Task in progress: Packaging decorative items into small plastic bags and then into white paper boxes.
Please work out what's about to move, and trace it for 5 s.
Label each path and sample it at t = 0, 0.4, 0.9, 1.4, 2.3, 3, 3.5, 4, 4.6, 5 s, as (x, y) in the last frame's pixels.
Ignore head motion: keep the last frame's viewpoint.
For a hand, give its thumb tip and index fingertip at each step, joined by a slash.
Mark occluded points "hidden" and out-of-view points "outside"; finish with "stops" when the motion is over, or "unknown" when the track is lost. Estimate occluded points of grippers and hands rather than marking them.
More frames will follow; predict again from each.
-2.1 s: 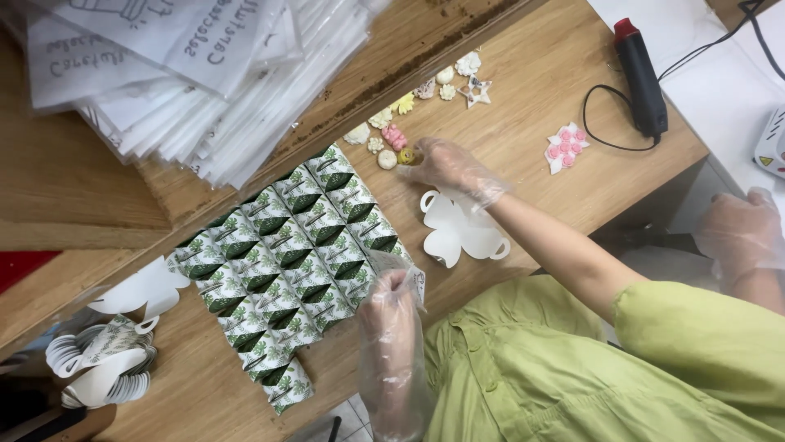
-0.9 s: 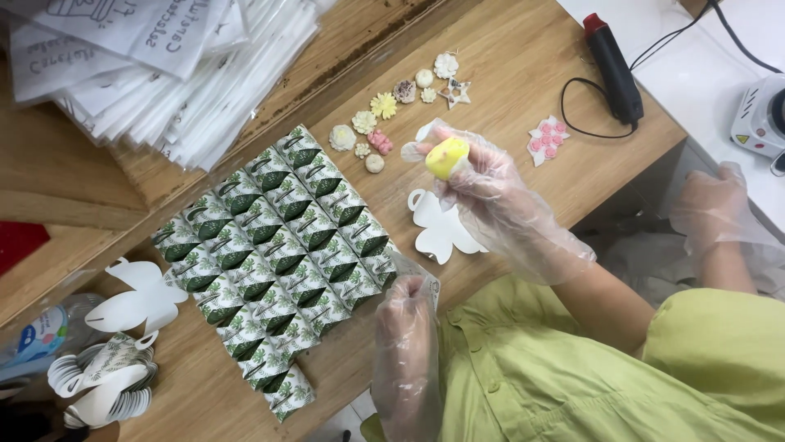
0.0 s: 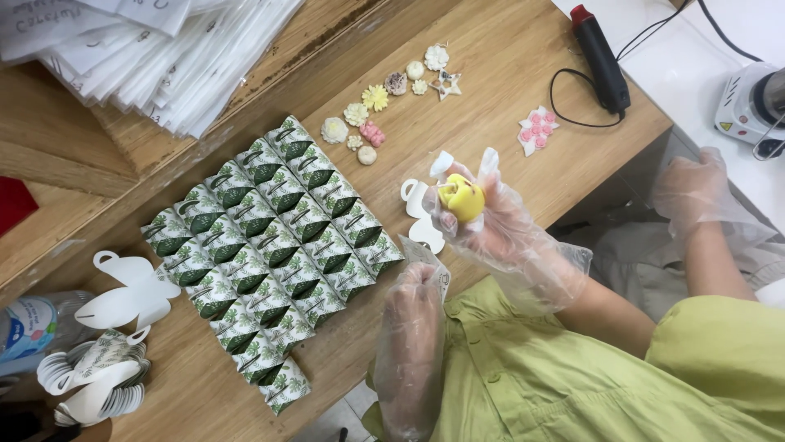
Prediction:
yellow tulip-shaped candle: (461, 198) (451, 198) (455, 208) (449, 199) (434, 199) (460, 193) (433, 195) (463, 187) (455, 174) (441, 211)
small printed clear plastic bag: (426, 265) (420, 266) (422, 268) (420, 269) (419, 275) (415, 279) (412, 279) (412, 283) (405, 277) (374, 259)
left hand: (417, 300)/(422, 271) (409, 298)/(412, 271) (412, 302)/(410, 275) (413, 299)/(409, 278) (399, 301)/(396, 286) (402, 311)/(400, 288) (397, 311)/(398, 290) (420, 309)/(414, 285) (411, 299)/(408, 286) (380, 266)/(385, 268)
right hand: (491, 168)/(448, 168) (477, 210)/(458, 170) (470, 234)/(459, 188) (459, 217)/(430, 183) (445, 221)/(426, 173) (444, 227)/(453, 177) (456, 192)/(425, 182) (488, 182)/(439, 187) (479, 161)/(435, 171) (449, 224)/(434, 190)

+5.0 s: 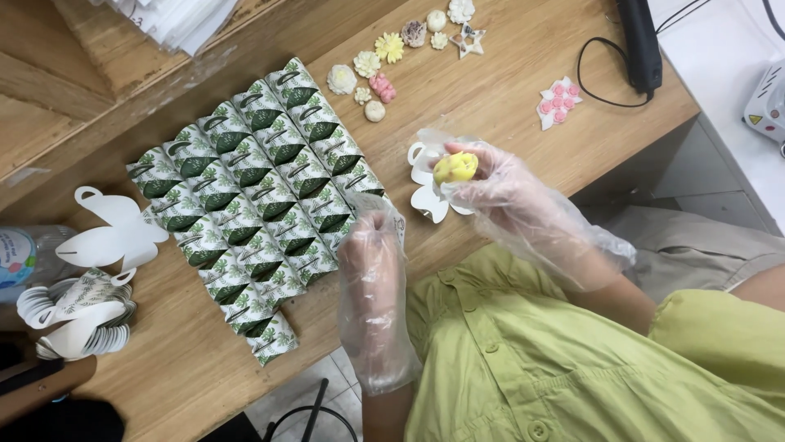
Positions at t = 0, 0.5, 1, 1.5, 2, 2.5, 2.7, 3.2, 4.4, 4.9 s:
yellow tulip-shaped candle: (455, 168) (425, 210) (426, 213) (436, 198) (436, 203) (447, 207) (452, 197) (453, 196) (438, 221) (429, 218)
small printed clear plastic bag: (378, 215) (385, 204) (399, 213) (412, 215) (405, 206) (416, 203) (421, 199) (419, 196) (436, 219) (429, 196)
left hand: (385, 222)/(389, 225) (398, 209)/(399, 203) (411, 220)/(412, 209) (419, 211)/(418, 200) (425, 222)/(425, 200) (440, 223)/(439, 194) (436, 228)/(441, 197) (447, 221)/(450, 201) (419, 224)/(416, 203) (418, 207)/(377, 170)
right hand: (462, 182)/(449, 146) (423, 229)/(411, 208) (431, 230)/(416, 203) (444, 208)/(456, 186) (442, 212)/(441, 198) (455, 212)/(438, 196) (455, 210)/(447, 197) (456, 214)/(432, 186) (449, 206)/(452, 212) (449, 191)/(443, 193)

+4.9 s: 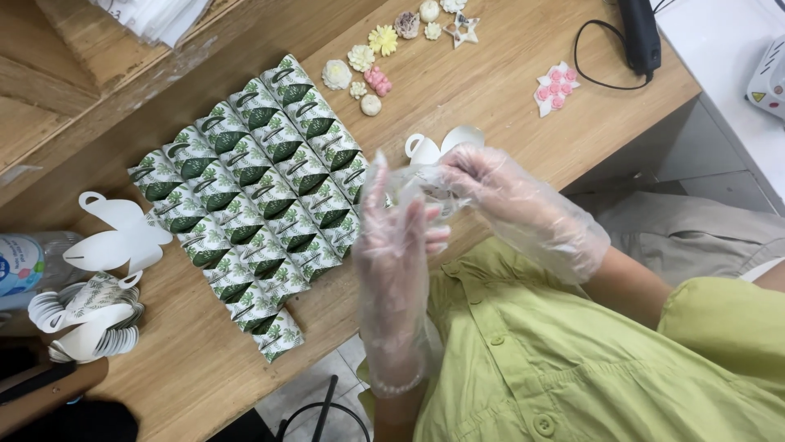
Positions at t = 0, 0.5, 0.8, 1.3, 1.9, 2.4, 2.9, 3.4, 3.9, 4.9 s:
yellow tulip-shaped candle: (424, 213) (414, 210) (415, 211) (426, 209) (399, 206) (414, 205) (442, 196) (433, 211) (421, 177) (455, 205)
small printed clear plastic bag: (423, 190) (428, 192) (412, 174) (420, 177) (382, 184) (394, 178) (428, 175) (416, 189) (427, 154) (451, 184)
left hand: (412, 202)/(370, 166) (436, 221)/(419, 196) (417, 219)/(420, 195) (415, 232)/(387, 192) (378, 211)/(366, 196) (398, 208)/(384, 191) (404, 190)/(405, 179) (418, 199)/(417, 188) (404, 202)/(372, 170) (457, 216)/(441, 190)
right hand: (443, 185)/(438, 187) (477, 171)/(454, 167) (490, 159)/(461, 129) (457, 165)/(460, 169) (448, 197)/(443, 194) (437, 192)/(432, 186) (468, 190)/(465, 187) (449, 182)/(445, 147) (447, 153)/(449, 146) (468, 173)/(464, 151)

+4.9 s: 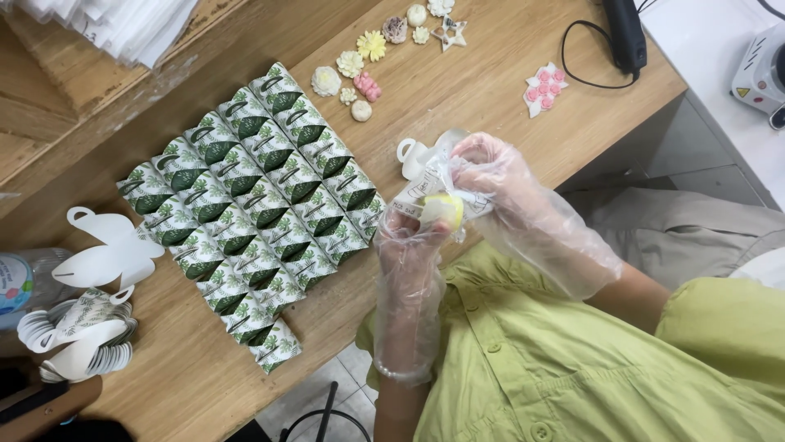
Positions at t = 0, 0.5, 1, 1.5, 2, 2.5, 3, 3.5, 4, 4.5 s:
yellow tulip-shaped candle: (444, 211) (443, 241) (469, 254) (459, 202) (457, 182) (438, 187) (434, 186) (431, 186) (434, 185) hidden
small printed clear plastic bag: (439, 190) (438, 227) (464, 245) (460, 204) (452, 182) (438, 187) (439, 187) (439, 188) (440, 188) hidden
white petal-fold paper box with green print: (432, 157) (432, 157) (432, 157) (432, 157) (432, 157) (447, 176) (440, 168) (439, 168) (445, 172) (439, 166)
left hand: (447, 222)/(430, 195) (441, 253)/(426, 228) (467, 259)/(455, 233) (459, 200)/(437, 198) (426, 193)/(390, 183) (422, 185)/(362, 156) (441, 192)/(412, 160) (443, 185)/(409, 159) (441, 189)/(412, 157) (435, 192)/(409, 154)
right hand: (456, 179)/(451, 157) (466, 238)/(437, 221) (480, 255)/(459, 239) (486, 186)/(471, 187) (455, 197)/(449, 181) (439, 199)/(438, 185) (434, 193)/(446, 187) (441, 191)/(444, 187) (469, 179)/(471, 165) (455, 193)/(450, 187)

